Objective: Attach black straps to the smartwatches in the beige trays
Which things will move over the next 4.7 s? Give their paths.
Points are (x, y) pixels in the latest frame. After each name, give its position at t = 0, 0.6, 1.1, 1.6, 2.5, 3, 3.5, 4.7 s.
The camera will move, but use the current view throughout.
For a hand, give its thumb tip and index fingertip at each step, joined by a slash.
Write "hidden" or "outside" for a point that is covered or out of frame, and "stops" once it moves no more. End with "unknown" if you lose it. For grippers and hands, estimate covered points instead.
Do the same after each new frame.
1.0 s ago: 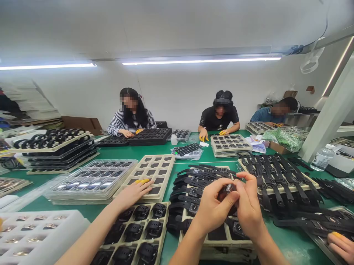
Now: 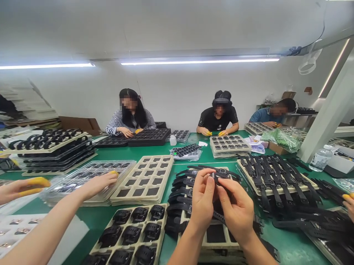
black smartwatch with strap: (216, 190) (220, 189) (219, 202) (222, 199) (220, 191) (220, 192) (219, 191) (239, 212)
left hand: (212, 177)/(215, 175) (216, 179)/(221, 174) (220, 185)/(223, 178) (220, 186)/(217, 173) (218, 180)/(216, 175) (220, 181)/(217, 174) (220, 179)/(220, 175) (241, 192)/(249, 206)

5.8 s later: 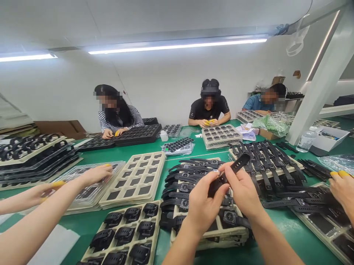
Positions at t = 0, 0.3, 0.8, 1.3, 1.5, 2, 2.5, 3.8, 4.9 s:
black smartwatch with strap: (219, 184) (224, 184) (224, 183) (215, 188) (212, 189) (205, 184) (210, 188) (216, 185) (219, 185)
left hand: (222, 186)/(223, 174) (224, 189)/(229, 183) (221, 187)/(228, 181) (217, 180)/(214, 179) (211, 174)/(207, 170) (200, 169)/(196, 163) (194, 177)/(203, 163) (216, 185)/(215, 176) (219, 182)/(214, 169)
right hand: (225, 168)/(219, 172) (227, 166)/(222, 172) (231, 165)/(223, 172) (228, 171)/(215, 163) (215, 178)/(204, 167) (209, 189)/(204, 167) (212, 180)/(212, 182) (224, 176)/(220, 158) (222, 175)/(220, 177)

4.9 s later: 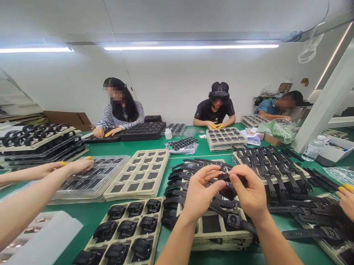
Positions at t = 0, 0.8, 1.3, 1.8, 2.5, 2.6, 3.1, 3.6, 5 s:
black smartwatch with strap: (227, 185) (227, 183) (226, 180) (225, 180) (235, 190) (233, 189) (235, 198) (212, 221) (211, 223)
black smartwatch with strap: (233, 220) (233, 220) (233, 220) (233, 220) (233, 220) (233, 220) (233, 220) hidden (244, 208)
left hand: (227, 182)/(221, 169) (226, 176)/(224, 173) (223, 173)/(222, 170) (225, 180)/(222, 171) (225, 185)/(230, 182) (222, 185)/(231, 183) (221, 194)/(229, 191) (163, 187)/(174, 184) (207, 185)/(216, 184)
right hand: (230, 176)/(228, 178) (231, 176)/(226, 178) (231, 175)/(228, 174) (230, 178)/(228, 174) (227, 191)/(224, 182) (224, 190)/(223, 183) (230, 188)/(230, 185) (212, 225)/(209, 220) (255, 201)/(250, 211)

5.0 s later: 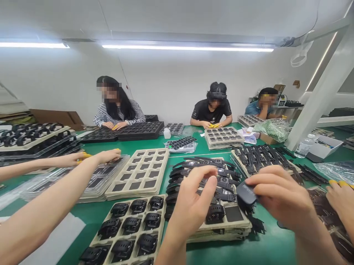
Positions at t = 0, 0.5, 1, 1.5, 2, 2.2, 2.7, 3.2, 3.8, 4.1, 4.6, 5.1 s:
black smartwatch with strap: (247, 196) (206, 177) (193, 171) (226, 176) (224, 179) (225, 179) (225, 178) (215, 184) (212, 176) (214, 177) (214, 190) (220, 196)
left hand: (214, 177)/(221, 176) (204, 165)/(207, 170) (188, 158)/(188, 158) (220, 174)/(218, 169) (230, 184)/(230, 173) (229, 181)/(228, 173) (231, 179)/(231, 171) (206, 163)/(210, 159) (204, 163)/(209, 162) (213, 167)/(215, 165) (203, 162)/(209, 165) (218, 170)/(221, 175)
right hand: (256, 190)/(252, 198) (235, 201)/(231, 187) (211, 168)/(202, 168) (237, 157)/(227, 164) (227, 169)/(224, 168) (232, 165)/(230, 163) (229, 162)/(227, 164) (226, 166)/(225, 151) (213, 176)/(210, 171) (213, 177)/(213, 171) (240, 181)/(227, 172) unknown

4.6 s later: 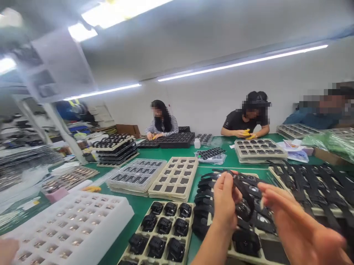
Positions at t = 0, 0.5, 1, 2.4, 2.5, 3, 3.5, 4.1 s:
black smartwatch with strap: (242, 206) (248, 215) (256, 221) (269, 222) (269, 222) (260, 190) (266, 191) (264, 189)
left hand: (229, 172)/(236, 177) (246, 183)/(251, 190) (263, 197)/(261, 208) (270, 199)/(280, 220) (271, 199)/(282, 221) (262, 194)/(265, 183) (257, 195)/(265, 188) (256, 194)/(263, 190)

